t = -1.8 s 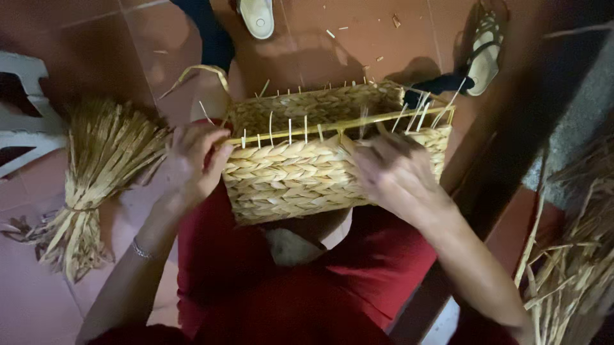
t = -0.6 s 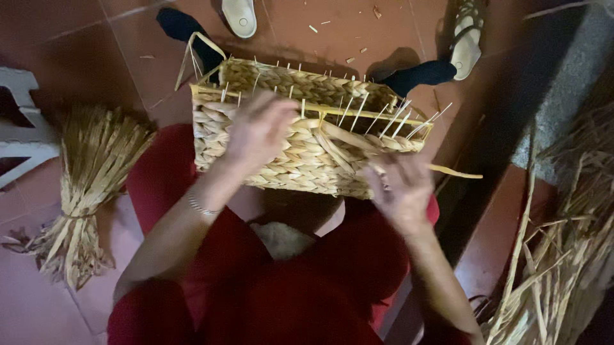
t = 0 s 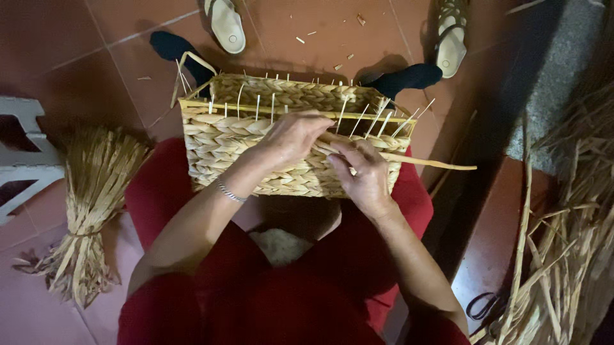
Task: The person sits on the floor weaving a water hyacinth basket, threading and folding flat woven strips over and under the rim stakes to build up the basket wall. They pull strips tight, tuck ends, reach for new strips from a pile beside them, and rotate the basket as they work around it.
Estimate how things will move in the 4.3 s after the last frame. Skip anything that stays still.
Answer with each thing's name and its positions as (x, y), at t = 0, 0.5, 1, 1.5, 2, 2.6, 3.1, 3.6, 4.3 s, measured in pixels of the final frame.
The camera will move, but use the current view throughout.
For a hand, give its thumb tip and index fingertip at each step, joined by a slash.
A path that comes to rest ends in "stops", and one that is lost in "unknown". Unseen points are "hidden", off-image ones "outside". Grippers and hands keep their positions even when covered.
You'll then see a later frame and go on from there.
woven water hyacinth basket: (293, 144) (289, 143) (293, 144) (272, 154) (277, 150) (282, 149) (287, 141) (285, 141) (285, 149)
short tapered hyacinth strip: (395, 158) (360, 187) (369, 186) (364, 208) (306, 178) (310, 176) (311, 173) stops
bent flat hyacinth strip: hidden hidden hidden (551, 325) (551, 325) outside (531, 340) stops
left hand: (321, 131)/(329, 126) (324, 141)/(326, 125) (314, 136)/(312, 132) (287, 136)/(289, 127) (254, 128)/(253, 126) (256, 122)/(264, 115) (261, 118)/(265, 114) stops
right hand: (332, 156)/(335, 140) (338, 126)/(345, 121) (336, 134)/(349, 138) (374, 189)/(382, 186) (525, 323)/(532, 326) (506, 335)/(504, 336) outside outside outside

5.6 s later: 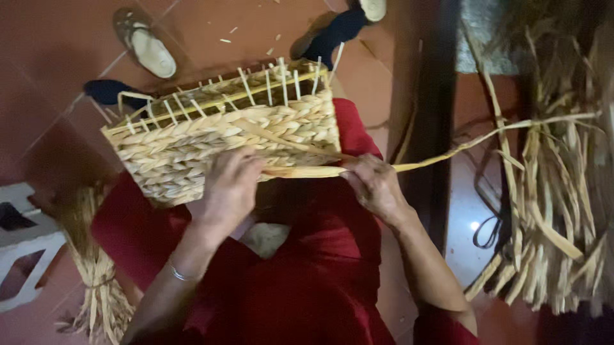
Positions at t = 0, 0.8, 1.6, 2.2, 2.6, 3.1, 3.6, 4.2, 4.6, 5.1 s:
long twisted hyacinth strip: (417, 165) (387, 191) (377, 183) (372, 182) (374, 183) (373, 186) (363, 178) (361, 183) (360, 190) (353, 183)
left hand: (262, 170)/(263, 160) (268, 175)/(268, 164) (275, 186)/(278, 186) (283, 194)/(278, 186) (300, 207)/(301, 196) (306, 195)/(304, 185) (262, 182)/(270, 175) (287, 186)/(294, 167) (280, 185)/(290, 173) (292, 190)/(289, 191)
right hand: (342, 174)/(345, 167) (324, 183)/(323, 177) (319, 185)/(320, 186) (315, 188)/(312, 182) (314, 193)/(312, 189) (313, 197)/(312, 184) (329, 191)/(330, 163) (332, 190)/(326, 173) (333, 193)/(329, 188) (321, 182)/(318, 171)

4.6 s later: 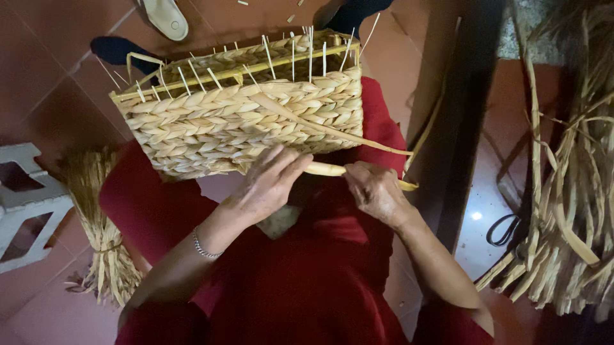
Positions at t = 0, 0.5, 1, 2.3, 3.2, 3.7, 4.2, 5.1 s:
long twisted hyacinth strip: (379, 178) (373, 171) (368, 173) (347, 161) (331, 166) (324, 164) (324, 173) (323, 175)
left hand: (294, 167)/(306, 155) (307, 173)/(303, 174) (307, 184)/(309, 184) (280, 156)/(286, 151) (304, 162)/(304, 153) (305, 174)/(299, 168) (312, 182)/(313, 181) (316, 174)/(315, 172)
right hand: (349, 179)/(345, 173) (339, 167)/(337, 155) (339, 170)/(337, 165) (338, 172)/(340, 149) (349, 178)/(346, 171) (337, 171)/(336, 162) (337, 175)/(336, 171) (328, 180)/(330, 178)

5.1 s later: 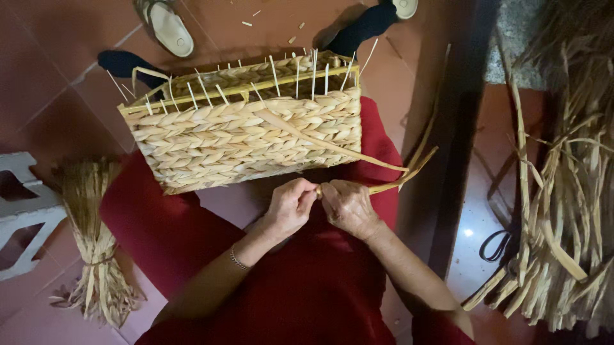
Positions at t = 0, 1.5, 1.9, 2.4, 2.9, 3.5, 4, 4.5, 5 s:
woven water hyacinth basket: (245, 127) (245, 127) (245, 127) (245, 127) (245, 127) (245, 127) (249, 115) stops
short tapered hyacinth strip: (328, 146) (328, 146) (328, 146) (328, 146) (328, 146) (328, 146) (328, 146) (328, 146) (383, 152)
long twisted hyacinth strip: (321, 191) (398, 146) (409, 154) (394, 161) (434, 173) (401, 125) (391, 111) (389, 105) (400, 111)
left hand: (314, 189)/(313, 187) (299, 212)/(304, 190) (309, 218)/(308, 219) (308, 248)/(310, 234) (281, 201)/(282, 203) (297, 148)/(295, 134) (274, 113)/(268, 113) (278, 107)/(274, 107) (278, 102)/(278, 104)
right hand: (325, 196)/(328, 193) (436, 125)/(426, 128) (493, 94)/(474, 97) (452, 94)/(443, 95) (599, 112)/(586, 114) (319, 145)/(318, 135) (292, 103)/(302, 98) (289, 111)/(296, 99) (319, 138)/(323, 130)

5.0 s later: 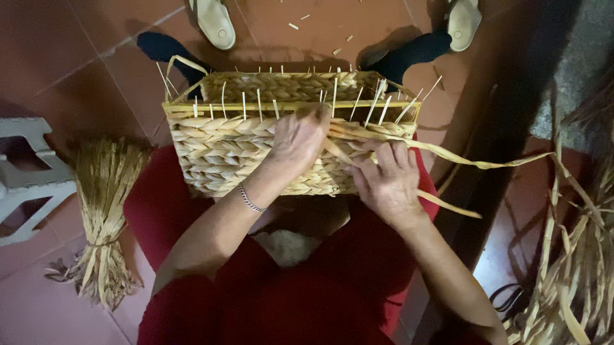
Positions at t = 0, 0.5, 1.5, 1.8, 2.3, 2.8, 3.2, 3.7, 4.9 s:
short tapered hyacinth strip: (420, 194) (437, 124) (436, 164) (442, 169) (394, 161) (378, 186) (372, 176) (368, 168) (427, 144)
long twisted hyacinth strip: (441, 152) (445, 166) (450, 185) (458, 181) (463, 158) (373, 125) (424, 151) (424, 161) (379, 145)
left hand: (315, 118)/(315, 120) (331, 142)/(330, 124) (331, 111)/(330, 87) (325, 113)/(347, 92) (327, 134)/(350, 124) (343, 141)/(350, 108) (336, 139)/(329, 136) (337, 130)/(331, 124) (340, 136)/(362, 118)
right hand: (355, 167)/(363, 161) (356, 121)/(361, 115) (358, 149)/(369, 138) (375, 154)/(376, 141) (377, 146)/(386, 135) (387, 121)/(396, 118) (353, 138)/(368, 123) (354, 131)/(373, 133) (392, 137)/(406, 132)

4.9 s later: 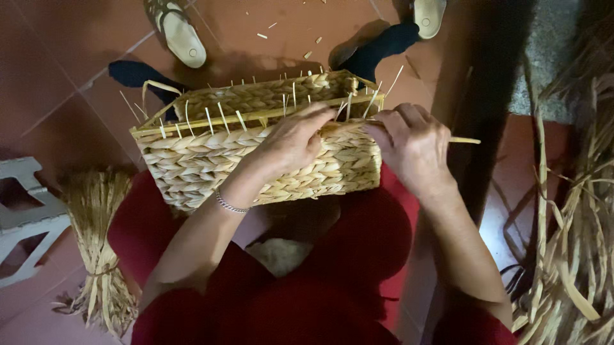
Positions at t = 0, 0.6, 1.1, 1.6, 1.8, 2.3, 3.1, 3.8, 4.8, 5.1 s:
woven water hyacinth basket: (261, 144) (261, 145) (264, 159) (296, 173) (303, 180) (310, 186) (363, 231) stops
short tapered hyacinth strip: (403, 132) (393, 112) (373, 141) (353, 138) (349, 138) (341, 129) (375, 145) stops
long twisted hyacinth strip: (360, 139) (352, 146) (329, 151) (355, 164) (351, 164) (346, 161) (360, 168) stops
long thick hyacinth strip: (542, 182) (542, 182) (542, 182) (553, 193) (543, 208) (538, 218) (500, 195) (424, 243) outside outside
left hand: (317, 135)/(336, 115) (328, 131)/(324, 124) (309, 124)/(306, 124) (289, 127)/(285, 122) (281, 133)/(276, 121) (265, 142)/(258, 118) (277, 194)/(280, 184) (350, 244)/(364, 237) (355, 289)/(365, 267) (310, 208)/(320, 204)
right hand: (365, 130)/(378, 123) (348, 122)/(369, 109) (361, 143)/(377, 141) (518, 150)/(533, 136) (518, 158)/(536, 153) (497, 170)/(514, 162) (480, 292)/(479, 295) (367, 287)/(391, 269) (422, 279)/(431, 271) outside

